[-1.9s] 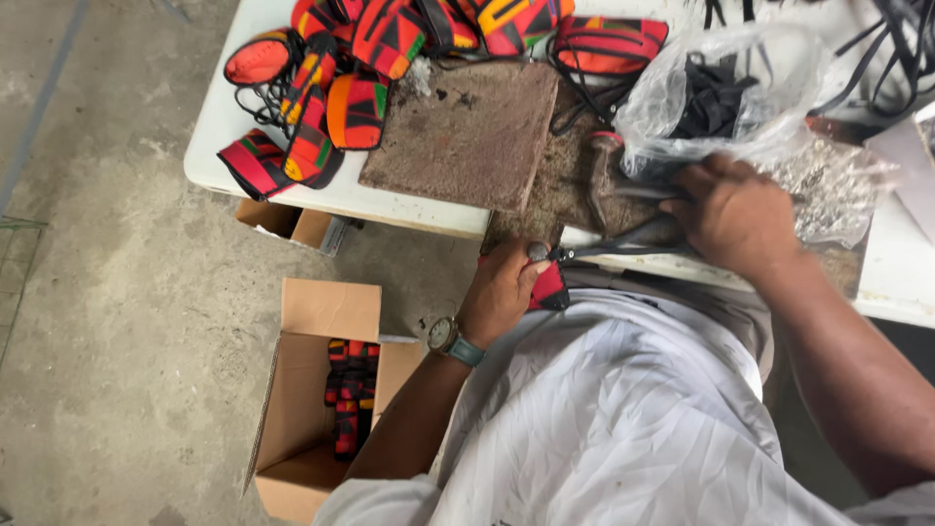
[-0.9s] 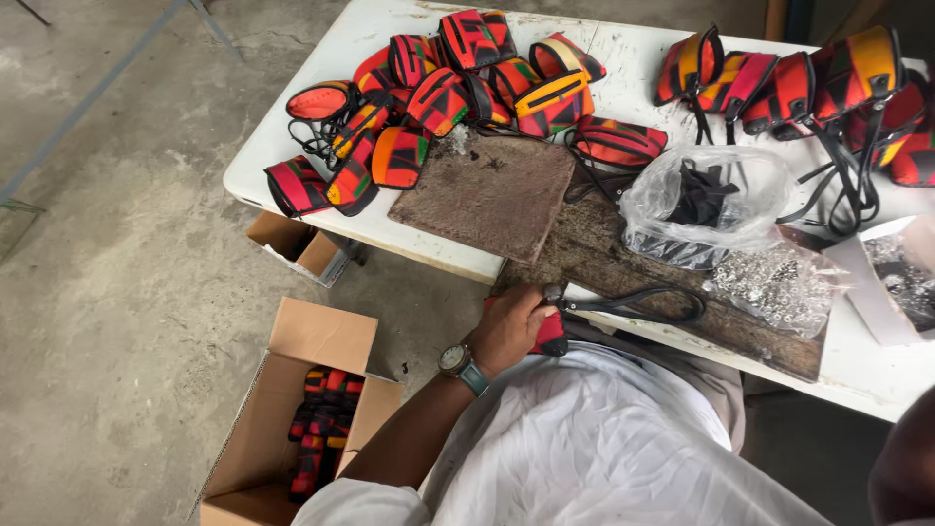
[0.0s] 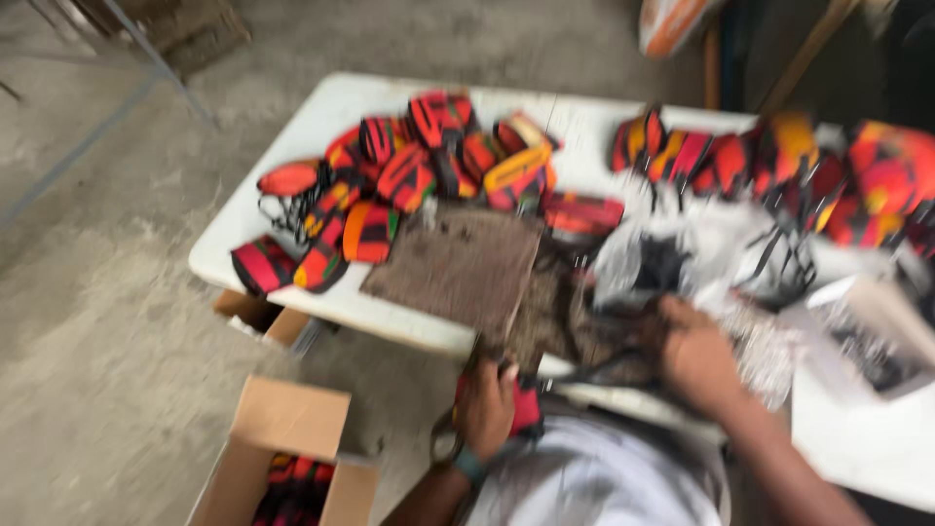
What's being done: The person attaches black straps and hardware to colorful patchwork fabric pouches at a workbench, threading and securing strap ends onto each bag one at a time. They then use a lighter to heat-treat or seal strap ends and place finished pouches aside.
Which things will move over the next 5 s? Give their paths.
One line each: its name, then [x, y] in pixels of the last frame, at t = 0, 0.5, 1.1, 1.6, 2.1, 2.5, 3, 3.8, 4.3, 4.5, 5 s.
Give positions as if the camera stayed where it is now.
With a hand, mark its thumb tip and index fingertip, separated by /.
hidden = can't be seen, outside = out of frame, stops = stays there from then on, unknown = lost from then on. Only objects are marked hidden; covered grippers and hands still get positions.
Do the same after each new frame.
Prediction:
metal hammer: [628, 319] [648, 319] stops
patchwork pouch with pink band and black strap: [517, 405] [513, 395] [724, 298] [639, 280] [611, 280] [626, 278] [642, 270] [636, 249] [704, 87] [670, 106] [674, 117]
small metal rivet punch: hidden hidden hidden hidden hidden hidden hidden hidden hidden [553, 259] [546, 278]
left hand: [511, 372]/[497, 357] [510, 355]/[502, 334] [583, 259]/[589, 265] [607, 273]/[619, 250] [579, 267]/[588, 256] [610, 285]/[610, 265] [614, 282]/[608, 253] [610, 215]/[617, 205] [564, 257]/[560, 244] [554, 266]/[545, 255] [510, 165]/[500, 154]
right hand: [636, 344]/[638, 335] [529, 391]/[528, 366] [803, 321]/[866, 276] [754, 287]/[694, 270] [736, 240]/[719, 249] [748, 237]/[740, 239] [787, 235]/[785, 221] [680, 297]/[700, 271] [687, 119]/[716, 108] [666, 134]/[694, 118] [756, 197]/[806, 139]

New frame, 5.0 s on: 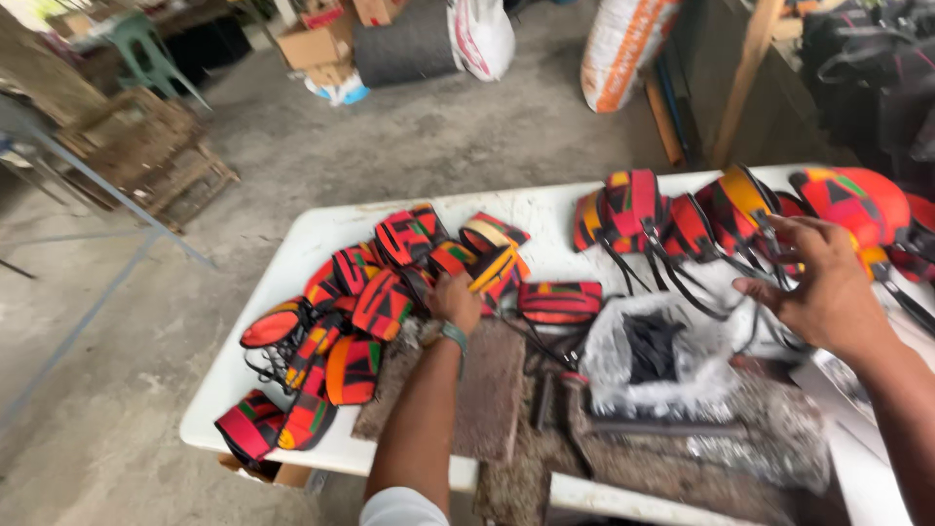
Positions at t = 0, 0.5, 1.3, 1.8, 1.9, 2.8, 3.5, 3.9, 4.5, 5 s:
patchwork pouch with yellow band: [497, 273] [603, 401] [618, 446] [618, 452] [612, 448] [646, 425] [653, 440] [612, 452] [622, 436] [620, 442]
left hand: [484, 286]/[473, 276] [577, 420]/[596, 413] [644, 437]/[616, 397] [636, 453]/[615, 422] [629, 447]/[604, 412] [658, 417]/[639, 392] [673, 438]/[642, 404] [629, 456]/[608, 418] [632, 437]/[614, 411] [626, 436]/[597, 406]
right hand: [738, 291]/[768, 226] [626, 452]/[636, 420] [881, 400]/[896, 401] [772, 418]/[785, 426] [773, 421]/[779, 421] [739, 427]/[736, 415] [693, 458]/[725, 429] [650, 479]/[664, 466] [760, 416]/[759, 405] [771, 413]/[765, 402]

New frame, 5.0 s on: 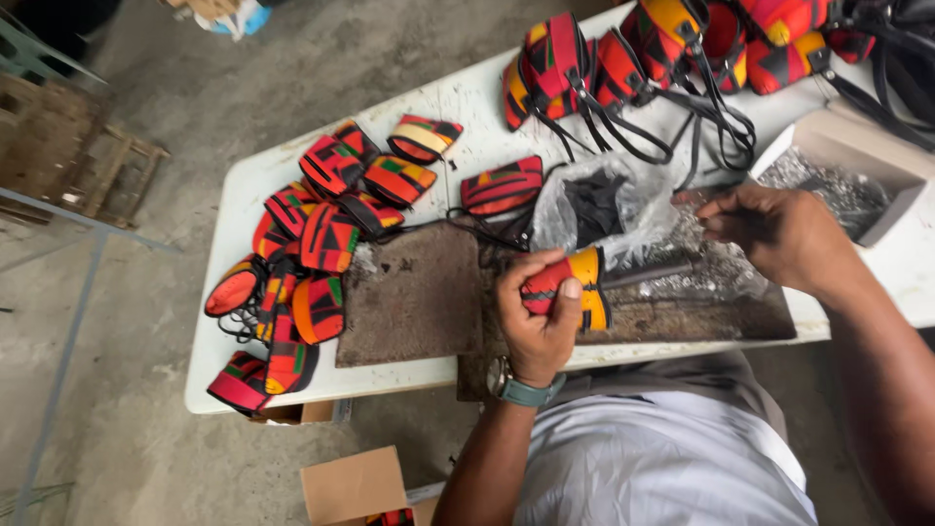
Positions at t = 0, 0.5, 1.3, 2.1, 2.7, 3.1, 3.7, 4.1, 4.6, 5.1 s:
patchwork pouch with yellow band: [570, 291] [587, 291] [558, 323] [416, 310] stops
black wrist strap with metal ring: hidden hidden hidden hidden hidden [529, 311] [539, 316] [551, 314] [552, 321] [560, 320]
small black leather tab: hidden hidden hidden hidden hidden hidden hidden [624, 180] [613, 229] [587, 261]
left hand: [574, 283]/[541, 263] [589, 282]/[560, 256] [539, 344]/[544, 314] [466, 256]/[460, 243] [490, 216]/[493, 209] [540, 260]/[553, 250] [523, 274]/[536, 264] [526, 272]/[532, 263] [542, 271]/[554, 264] [572, 264]/[577, 255]
right hand: [716, 226]/[710, 217] [617, 272]/[643, 258] [589, 348]/[590, 327] [606, 298]/[600, 281] [772, 230]/[772, 218] [798, 193]/[803, 180] [607, 201]/[591, 199] [624, 185]/[641, 155] [604, 223]/[604, 207] [602, 251]/[603, 244]

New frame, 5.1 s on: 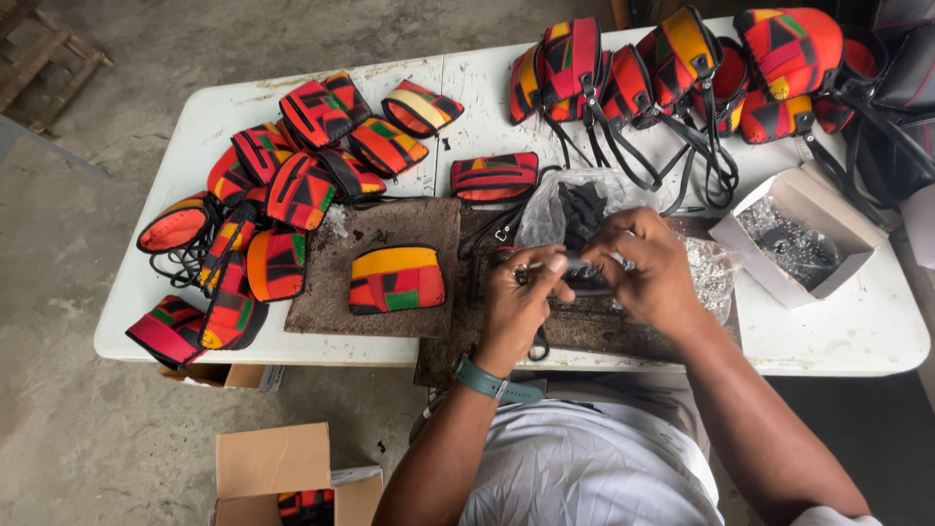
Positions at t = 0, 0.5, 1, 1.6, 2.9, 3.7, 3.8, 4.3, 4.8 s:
black wrist strap with metal ring: [536, 319] [518, 295] [515, 310] [512, 329] hidden [541, 322] [543, 323] [547, 319] [532, 331]
small black leather tab: [576, 264] [575, 276] [579, 284] [623, 236] hidden hidden hidden hidden hidden
small black leather tab: hidden hidden hidden hidden hidden [575, 247] [571, 250] [584, 271] [573, 268]
left hand: [558, 265]/[562, 257] [558, 282]/[565, 279] [556, 297]/[562, 303] [543, 283]/[553, 282] [575, 268]/[550, 234] [573, 264]/[575, 262] [569, 259]/[570, 255] [575, 277]/[581, 263] [565, 269]/[565, 255]
right hand: [591, 258]/[594, 251] [587, 283]/[587, 257] [609, 266]/[632, 246] [647, 218]/[662, 208] [606, 212]/[600, 199] [605, 252]/[608, 229] [598, 265]/[598, 252] [595, 253]/[585, 247] [584, 294]/[584, 261]

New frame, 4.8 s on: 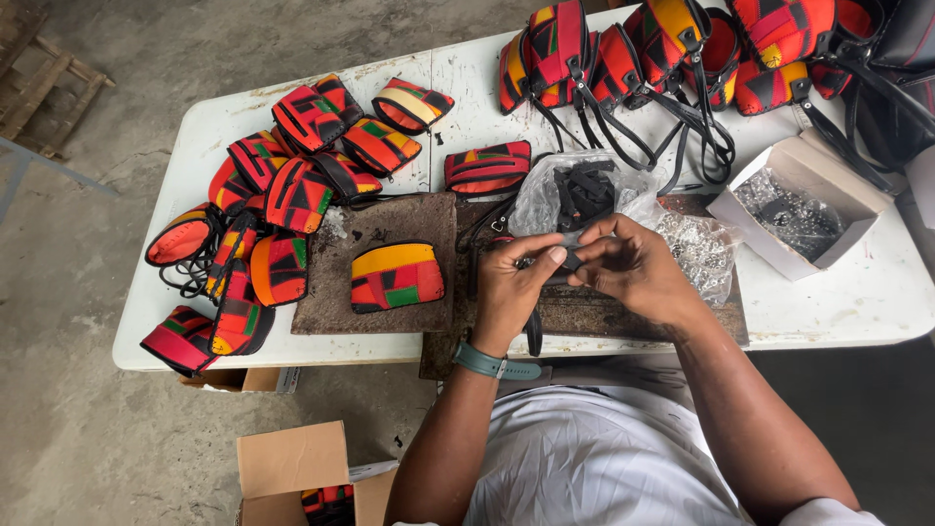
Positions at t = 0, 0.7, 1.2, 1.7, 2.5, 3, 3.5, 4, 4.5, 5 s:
black wrist strap with metal ring: [533, 317] [537, 317] [543, 320] [546, 318] [544, 311] [542, 327] [548, 347] [541, 352] [557, 315] [582, 337]
small black leather tab: [571, 251] [543, 272] [558, 253] [565, 267] [576, 270] [572, 278] [581, 297] [571, 295] [565, 289] [552, 293]
left hand: [562, 252]/[562, 239] [507, 235]/[553, 197] [547, 260]/[553, 252] [544, 266]/[556, 259] [569, 283]/[566, 265] [569, 294]/[564, 273] [573, 317]/[569, 287] [552, 313]/[550, 283] [559, 305]/[560, 284] [570, 306]/[546, 280]
right hand: [584, 276]/[582, 244] [565, 287]/[565, 279] [573, 271]/[577, 257] [585, 283]/[587, 271] [584, 272]/[596, 270] [587, 297]/[589, 288] [600, 311]/[609, 301] [593, 322]/[601, 285] [579, 304]/[576, 271] [564, 304]/[569, 291]

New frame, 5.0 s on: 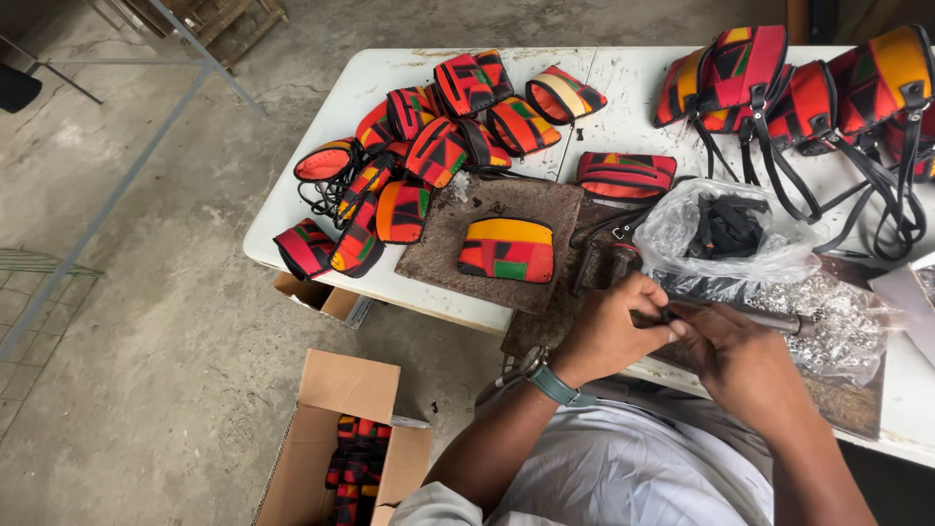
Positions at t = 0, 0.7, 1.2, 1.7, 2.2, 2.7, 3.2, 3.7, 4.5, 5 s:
patchwork pouch with yellow band: [507, 250] [521, 250] [566, 277] [578, 261] [601, 264] [599, 261] [606, 257] [764, 272] [778, 257] [777, 253]
black wrist strap with metal ring: [687, 367] [707, 406] [652, 394] [662, 383] [656, 388] [633, 386] [605, 373] [728, 413] [756, 405] [808, 395]
small black leather tab: [665, 314] [690, 326] [613, 328] [623, 310] [612, 308] [604, 310] [598, 304] [731, 313] [758, 308] [778, 325]
left hand: [680, 333]/[662, 300] [539, 199]/[527, 211] [548, 301]/[547, 307] [571, 290]/[575, 279] [599, 304]/[605, 302] [597, 300]/[599, 295] [594, 292]/[600, 271] [732, 299]/[747, 283] [752, 294]/[762, 284] [778, 318]/[774, 314]
right hand: [675, 329]/[682, 319] [711, 320]/[697, 311] [622, 315]/[611, 310] [629, 313]/[644, 300] [621, 307]/[643, 308] [616, 311]/[623, 308] [750, 323]/[745, 306] outside [836, 331]/[838, 315] [794, 333]/[806, 315]

